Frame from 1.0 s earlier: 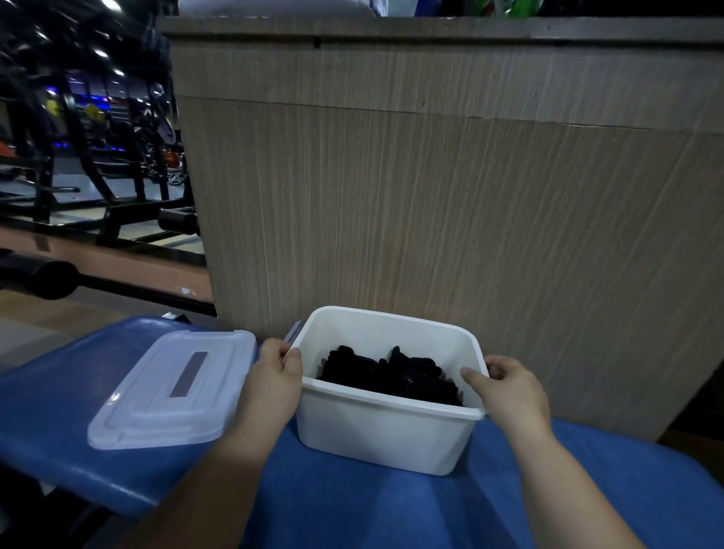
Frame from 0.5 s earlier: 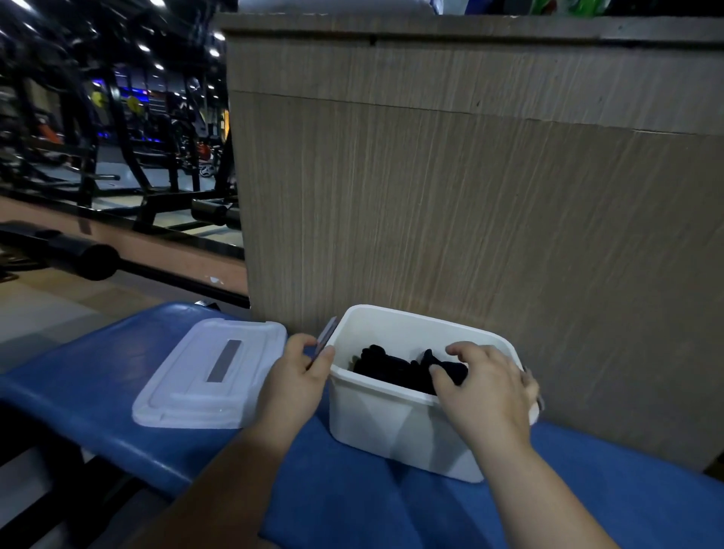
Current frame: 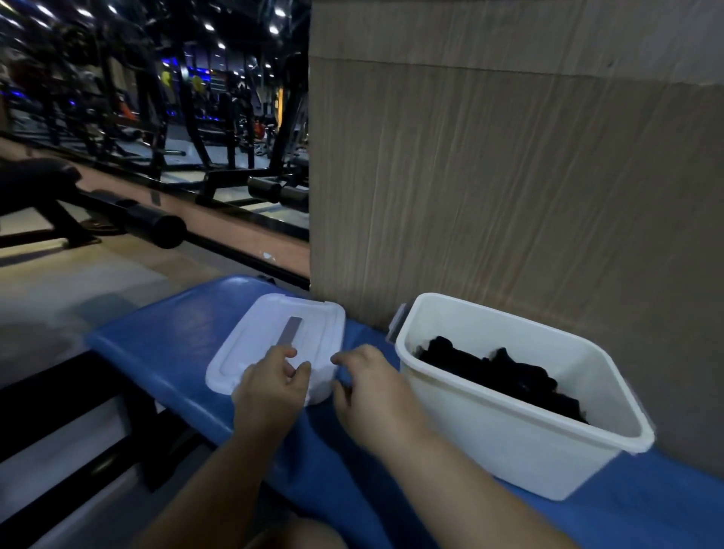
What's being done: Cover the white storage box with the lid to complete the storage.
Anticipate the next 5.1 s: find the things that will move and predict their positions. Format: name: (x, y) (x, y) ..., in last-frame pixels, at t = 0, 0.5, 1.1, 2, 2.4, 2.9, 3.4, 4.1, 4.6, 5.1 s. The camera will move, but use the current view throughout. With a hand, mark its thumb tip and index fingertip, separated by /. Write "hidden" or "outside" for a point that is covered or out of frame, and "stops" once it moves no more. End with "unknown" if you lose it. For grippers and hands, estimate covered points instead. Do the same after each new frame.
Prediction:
translucent white lid with grey handle: (283, 340) (281, 344) (269, 339) (352, 262) (447, 316) (513, 345) (515, 353) (508, 358) stops
left hand: (303, 359)/(292, 351) (258, 370)/(244, 354) (219, 352)/(211, 354) (328, 283)/(336, 261) (345, 280)/(354, 277) (416, 311)/(404, 300) (415, 322)/(405, 303) (413, 317)/(405, 316) (416, 320)/(390, 301) (428, 328)/(405, 319)
right hand: (335, 372)/(330, 349) (315, 377)/(332, 366) (303, 357)/(319, 337) (398, 297)/(433, 277) (555, 329)/(544, 315) (589, 354)/(591, 354) (590, 364)/(596, 359) (583, 374)/(593, 382) (585, 374)/(605, 387) (583, 377)/(593, 386)

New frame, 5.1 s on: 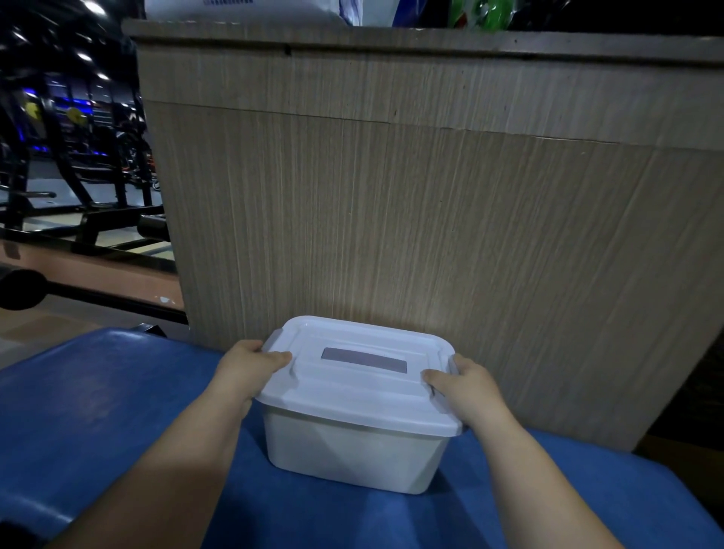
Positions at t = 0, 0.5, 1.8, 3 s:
translucent white lid with grey handle: (362, 371) (362, 371) (364, 373) (298, 358)
white storage box: (356, 441) (356, 441) (357, 446) (287, 430)
left hand: (290, 354)/(272, 349) (287, 352)/(272, 341) (287, 355)/(274, 339) (216, 351)/(200, 354)
right hand: (425, 374)/(436, 380) (421, 370)/(444, 361) (434, 386)/(437, 386) (364, 371)/(371, 346)

